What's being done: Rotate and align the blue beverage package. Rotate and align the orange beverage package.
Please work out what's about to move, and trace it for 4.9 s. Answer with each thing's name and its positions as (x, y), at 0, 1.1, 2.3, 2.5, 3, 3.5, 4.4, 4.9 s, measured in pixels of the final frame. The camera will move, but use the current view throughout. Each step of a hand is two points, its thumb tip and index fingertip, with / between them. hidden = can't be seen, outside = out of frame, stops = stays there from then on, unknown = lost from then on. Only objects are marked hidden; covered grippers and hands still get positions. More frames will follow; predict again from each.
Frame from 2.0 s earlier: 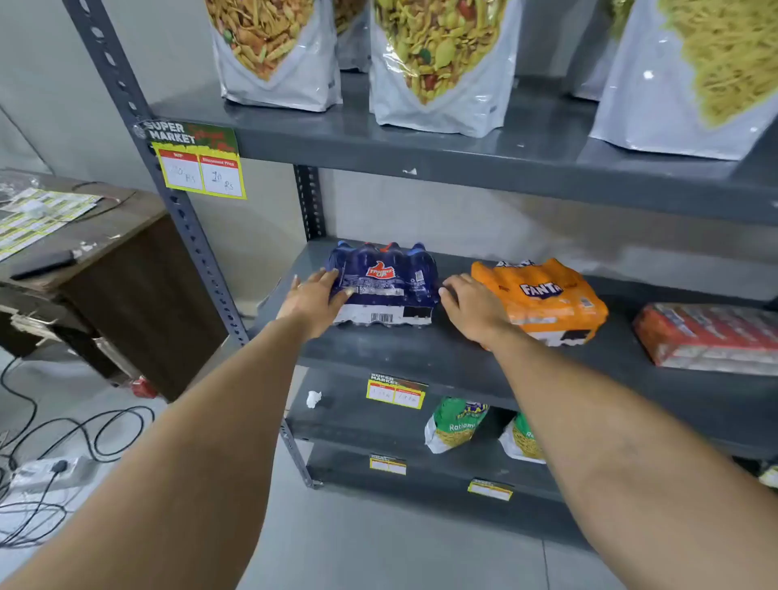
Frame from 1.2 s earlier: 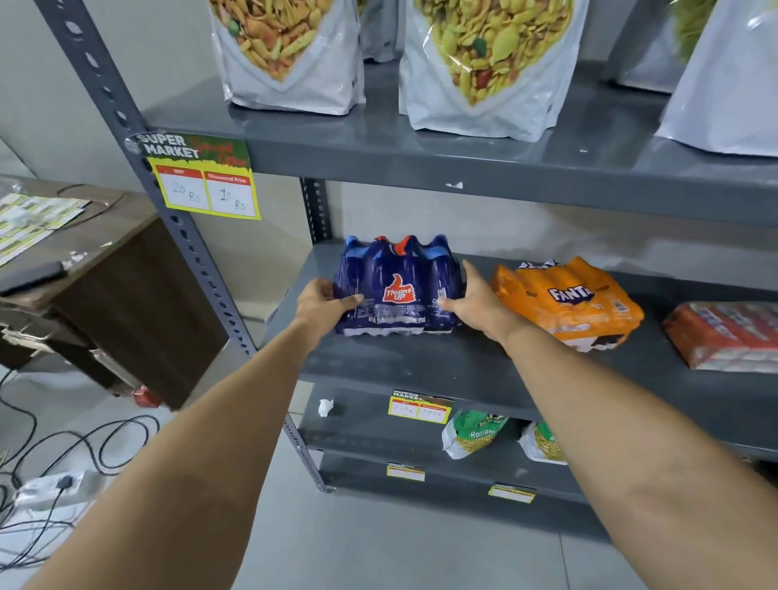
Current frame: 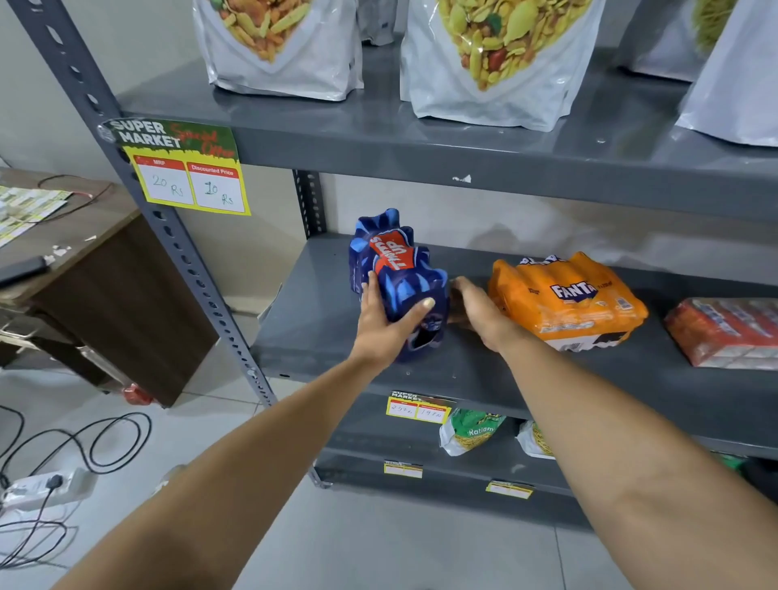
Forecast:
blue Thums Up bottle pack: (399, 280) (383, 280) (364, 305) (359, 306) (316, 308) stops
left hand: (428, 297)/(380, 274) (334, 240)/(335, 246) (323, 262)/(328, 270) (330, 264)/(320, 262) (548, 286)/(508, 300) (558, 317)/(501, 268) (624, 319)/(553, 309) (598, 290)/(560, 277)
right hand: (457, 279)/(435, 298) (430, 254)/(439, 244) (419, 309)/(437, 290) (482, 305)/(490, 299) (619, 294)/(623, 296) (621, 325)/(639, 293) (667, 301)/(653, 313) (654, 297)/(628, 315)

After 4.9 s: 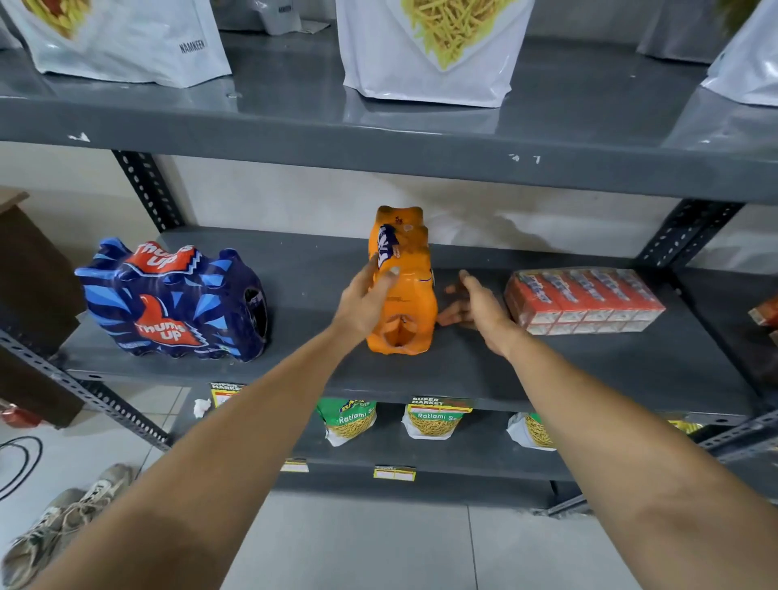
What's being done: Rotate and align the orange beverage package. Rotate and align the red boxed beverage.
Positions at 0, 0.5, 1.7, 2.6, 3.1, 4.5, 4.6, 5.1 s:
orange Fanta bottle pack: (401, 281) (380, 274) (407, 315) (401, 311) stops
red juice carton multipack: (583, 300) (583, 300) (583, 300) (561, 301) (565, 306) (556, 313) (560, 312) (619, 339)
left hand: (393, 264)/(376, 256) (330, 236)/(330, 246) (362, 257)/(360, 226) (558, 297)/(536, 299) (538, 305)/(528, 300) (556, 298)/(535, 276) (552, 287)/(530, 281) (626, 319)/(584, 319)
right hand: (461, 269)/(447, 289) (430, 232)/(429, 236) (503, 282)/(512, 279) (633, 301)/(638, 306) (658, 348)/(651, 304) (624, 271)/(635, 280) (633, 280)/(636, 293) (715, 311)/(698, 335)

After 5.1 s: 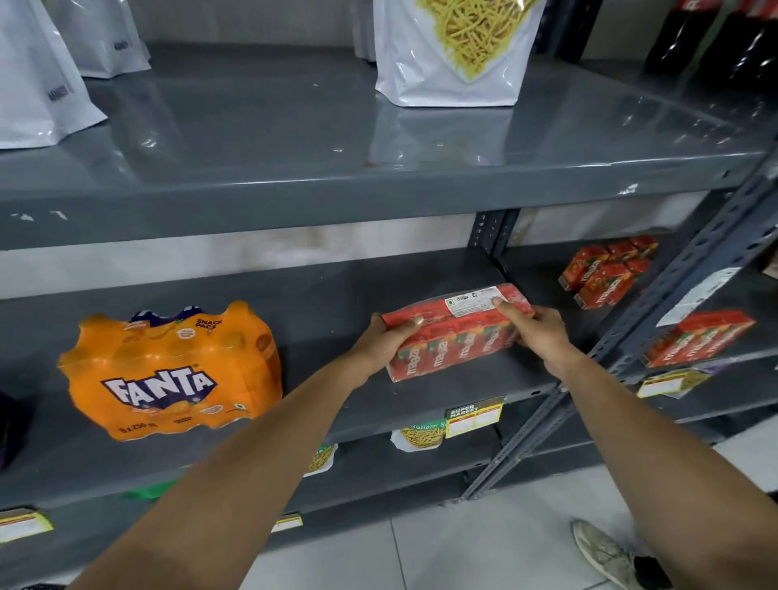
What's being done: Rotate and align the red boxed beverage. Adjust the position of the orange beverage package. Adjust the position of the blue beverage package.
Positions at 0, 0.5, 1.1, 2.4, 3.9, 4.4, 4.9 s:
blue Thums Up bottle pack: (5, 428) (5, 428) (5, 428) (5, 428) outside (74, 378) (145, 364)
orange Fanta bottle pack: (171, 372) (171, 372) (171, 372) (200, 370) (268, 361) stops
left hand: (425, 322)/(401, 326) (438, 322)/(421, 333) (430, 328)/(423, 341) (117, 322)/(122, 361) outside outside outside
right hand: (493, 299)/(499, 319) (506, 306)/(514, 330) (508, 311)/(520, 337) (234, 338)/(244, 301) outside outside (14, 389)/(31, 344)

